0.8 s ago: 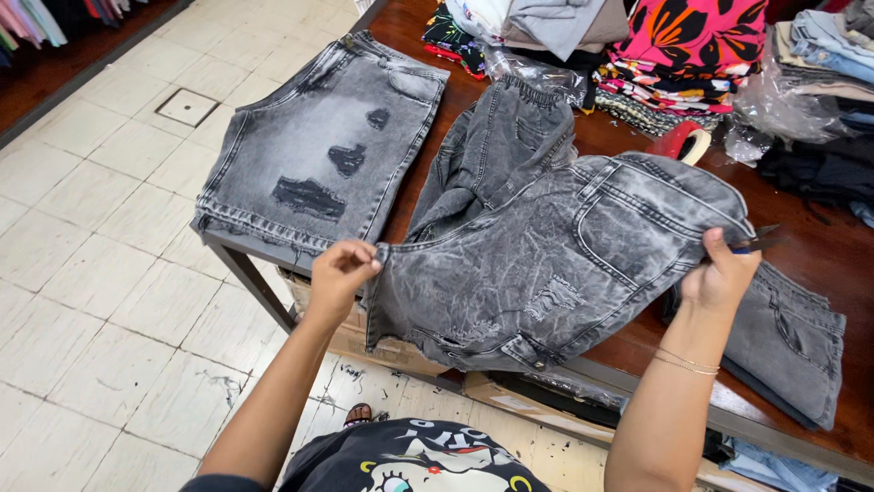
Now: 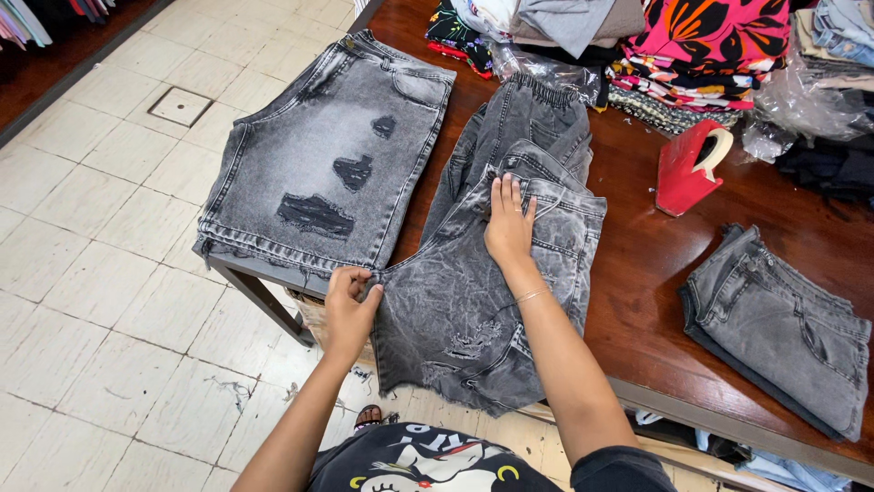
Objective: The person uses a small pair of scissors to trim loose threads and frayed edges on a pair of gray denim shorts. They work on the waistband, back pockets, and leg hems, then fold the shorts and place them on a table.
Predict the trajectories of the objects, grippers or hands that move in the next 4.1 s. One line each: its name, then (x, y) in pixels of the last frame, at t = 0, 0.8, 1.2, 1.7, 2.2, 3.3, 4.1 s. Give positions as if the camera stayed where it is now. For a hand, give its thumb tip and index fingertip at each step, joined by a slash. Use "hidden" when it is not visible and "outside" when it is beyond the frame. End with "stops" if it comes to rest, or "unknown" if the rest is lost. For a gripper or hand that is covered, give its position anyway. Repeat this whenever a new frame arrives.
small blue-handled scissors: hidden hidden hidden hidden hidden (442, 391) (411, 373)
left hand: (377, 294)/(368, 285) (506, 190)/(483, 181) (489, 186)/(484, 161) (493, 231)/(500, 196) (424, 367)/(431, 338) (372, 342)/(370, 348) (365, 341)/(368, 347)
right hand: (498, 224)/(496, 178) (504, 246)/(524, 210) (501, 248)/(532, 218) (502, 248)/(530, 215) (522, 273)/(521, 253) (432, 396)/(426, 393) (400, 357)/(392, 377)

